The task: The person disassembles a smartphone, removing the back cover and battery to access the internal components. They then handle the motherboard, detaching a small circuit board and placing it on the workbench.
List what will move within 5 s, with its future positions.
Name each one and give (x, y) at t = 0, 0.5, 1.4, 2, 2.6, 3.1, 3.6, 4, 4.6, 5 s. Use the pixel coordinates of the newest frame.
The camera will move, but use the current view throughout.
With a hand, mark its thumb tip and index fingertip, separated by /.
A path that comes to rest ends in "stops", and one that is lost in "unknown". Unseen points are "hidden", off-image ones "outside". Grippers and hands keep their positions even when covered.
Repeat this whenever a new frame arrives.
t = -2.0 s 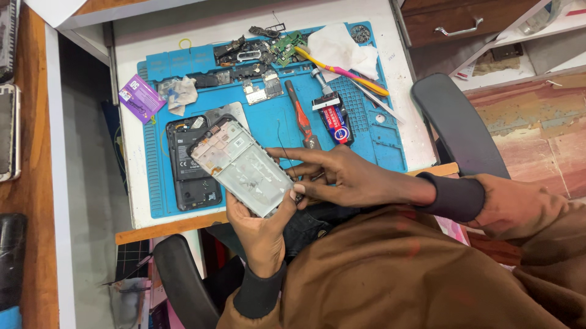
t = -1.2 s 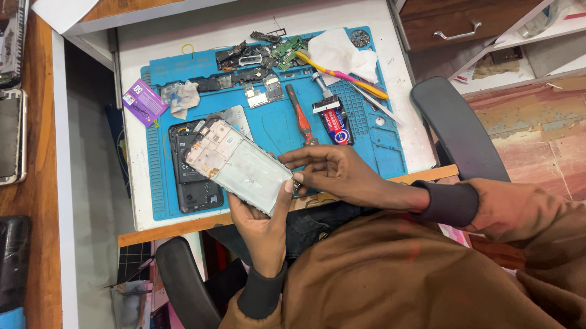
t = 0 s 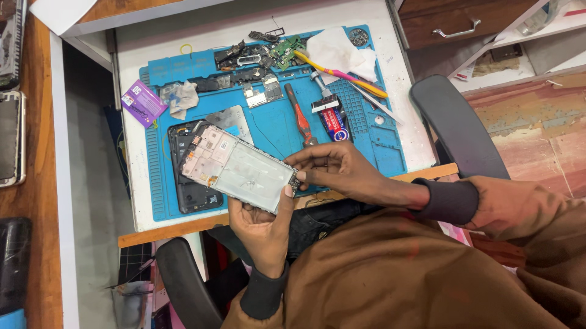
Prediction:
silver phone midframe: (238, 168) (242, 169) (242, 171) (239, 170) (241, 171) (245, 175) (240, 187) (243, 191) (240, 189) (239, 188)
left hand: (287, 189)/(257, 171) (290, 190)/(261, 174) (291, 191)/(263, 176) (288, 190)/(259, 173) (290, 190)/(262, 176) (296, 189)/(265, 178) (293, 190)/(256, 181) stops
right hand: (300, 176)/(286, 163) (303, 176)/(290, 164) (299, 177)/(287, 165) (300, 174)/(286, 166) (300, 174)/(287, 168) (301, 175)/(289, 166) (299, 185)/(285, 175) stops

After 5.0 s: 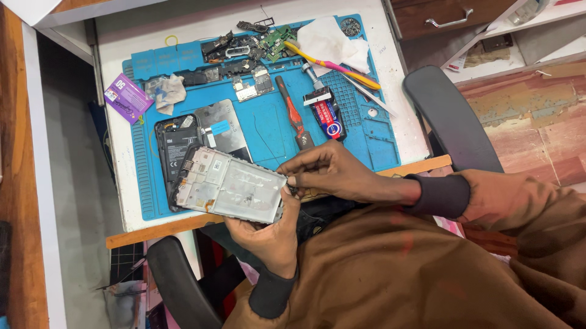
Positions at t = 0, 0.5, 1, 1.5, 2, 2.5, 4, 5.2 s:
silver phone midframe: (231, 186) (234, 176) (232, 176) (233, 177) (244, 174) (245, 172) (250, 172) (273, 176)
left hand: (287, 189)/(247, 181) (286, 190)/(248, 177) (285, 190)/(248, 176) (286, 193)/(259, 180) (293, 199)/(273, 184) (295, 197)/(276, 182) (296, 201)/(272, 176) (311, 212)/(295, 191)
right hand: (293, 180)/(277, 173) (296, 176)/(282, 172) (295, 180)/(278, 170) (295, 183)/(284, 174) (301, 180)/(297, 180) (300, 181)/(300, 181) (300, 179)/(294, 173) (304, 164)/(297, 152)

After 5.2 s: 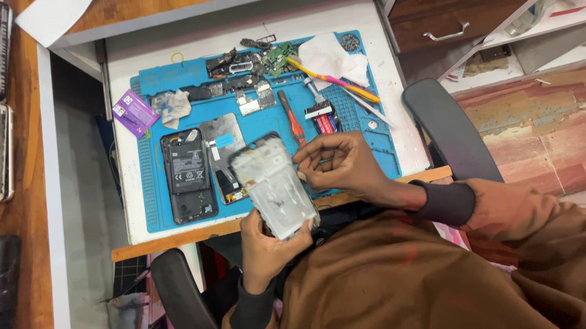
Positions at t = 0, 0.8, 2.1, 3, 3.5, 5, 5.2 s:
silver phone midframe: (273, 186) (274, 184) (278, 187) (277, 189) (96, 177) (232, 160) (232, 160)
phone motherboard with metal shields: (255, 99) (255, 99) (255, 99) (255, 99) (255, 99) (260, 143) (261, 152)
left hand: (310, 222)/(294, 201) (308, 223)/(292, 201) (311, 226)/(297, 203) (306, 223)/(295, 197) (131, 189)/(91, 158) (253, 169)/(255, 173) (265, 178)/(264, 176)
right hand: (303, 175)/(296, 163) (305, 180)/(291, 156) (305, 176)/(297, 165) (295, 165)/(290, 162) (272, 86)/(262, 71) (287, 139)/(283, 135) (291, 143)/(268, 137)

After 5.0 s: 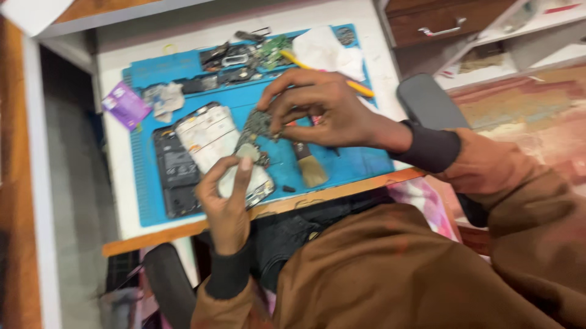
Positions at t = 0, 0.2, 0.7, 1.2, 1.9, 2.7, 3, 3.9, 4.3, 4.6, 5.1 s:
silver phone midframe: (223, 154) (223, 154) (223, 154) (261, 178) (278, 183) stops
phone motherboard with metal shields: (255, 137) (256, 146) (266, 151) (271, 115) (259, 131) (95, 200) (98, 200) (94, 197) (77, 187) (81, 187) (85, 188)
black phone battery: (178, 166) (178, 166) (178, 166) (178, 166) (178, 166) (162, 169) (160, 172) (208, 160) (198, 165) stops
left hand: (248, 163)/(250, 168) (260, 173)/(258, 171) (262, 169)/(262, 170) (263, 168)/(232, 130) (285, 173)/(267, 152) (78, 211)/(88, 199) (81, 209)/(92, 197) (75, 217)/(78, 192) (69, 214)/(52, 193) (79, 210)/(55, 192) (82, 206)/(61, 193)
right hand: (283, 133)/(278, 129) (286, 136)/(264, 129) (276, 159)/(258, 137) (277, 121)/(260, 92) (270, 137)/(253, 105) (177, 196)/(165, 136) (164, 183)/(159, 144) (207, 155)/(215, 131) (189, 168)/(181, 144) (170, 153)/(153, 141) (169, 155)/(157, 140)

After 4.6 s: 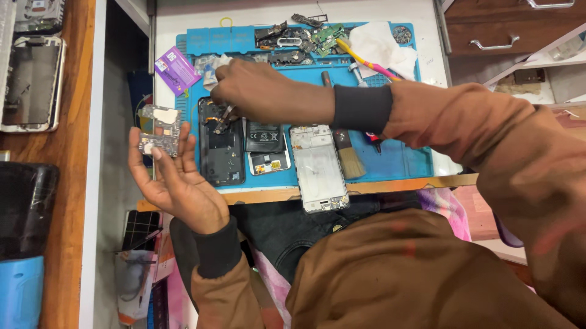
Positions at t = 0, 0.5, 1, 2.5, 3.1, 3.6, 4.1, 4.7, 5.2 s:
phone motherboard with metal shields: (160, 131) (163, 133) (160, 134) (164, 137) (163, 135) (166, 134) (211, 127) (249, 132) (274, 144)
black phone battery: (264, 134) (264, 134) (264, 134) (268, 85) (268, 87) (266, 91) (276, 90) stops
small black cover with flex cable: (223, 117) (220, 115) (216, 70) (223, 97) stops
left hand: (156, 152)/(134, 132) (158, 150)/(138, 134) (152, 156)/(135, 136) (157, 157)/(140, 139) (156, 153)/(139, 137) (157, 152)/(142, 134) (212, 136)/(187, 114) (240, 135)/(233, 111) (263, 145)/(260, 122)
right hand: (234, 117)/(221, 102) (231, 120)/(223, 103) (231, 70)/(229, 62) (266, 83)/(240, 59) (276, 88)/(266, 78) (279, 91)/(267, 84) (275, 146)/(253, 149) (285, 145)/(274, 136) (295, 143)/(285, 132)

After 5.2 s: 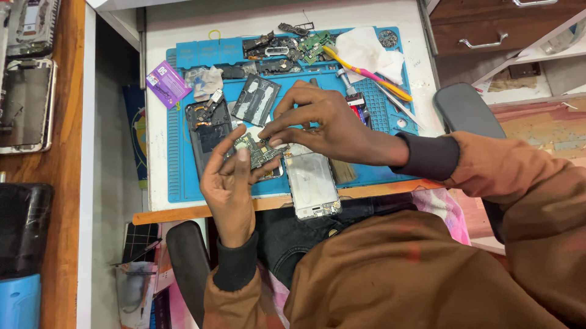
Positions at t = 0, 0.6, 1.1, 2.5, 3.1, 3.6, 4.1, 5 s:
phone motherboard with metal shields: (256, 149) (260, 147) (260, 147) (265, 141) (260, 140) (260, 141) (262, 141) (271, 139)
left hand: (245, 151)/(243, 128) (258, 155)/(247, 131) stops
right hand: (276, 147)/(265, 137) (272, 145)/(261, 135) (278, 146)/(262, 139) (276, 149)/(261, 118) (277, 150)/(267, 139) (274, 150)/(265, 136) (271, 146)/(263, 125) (271, 153)/(253, 107)

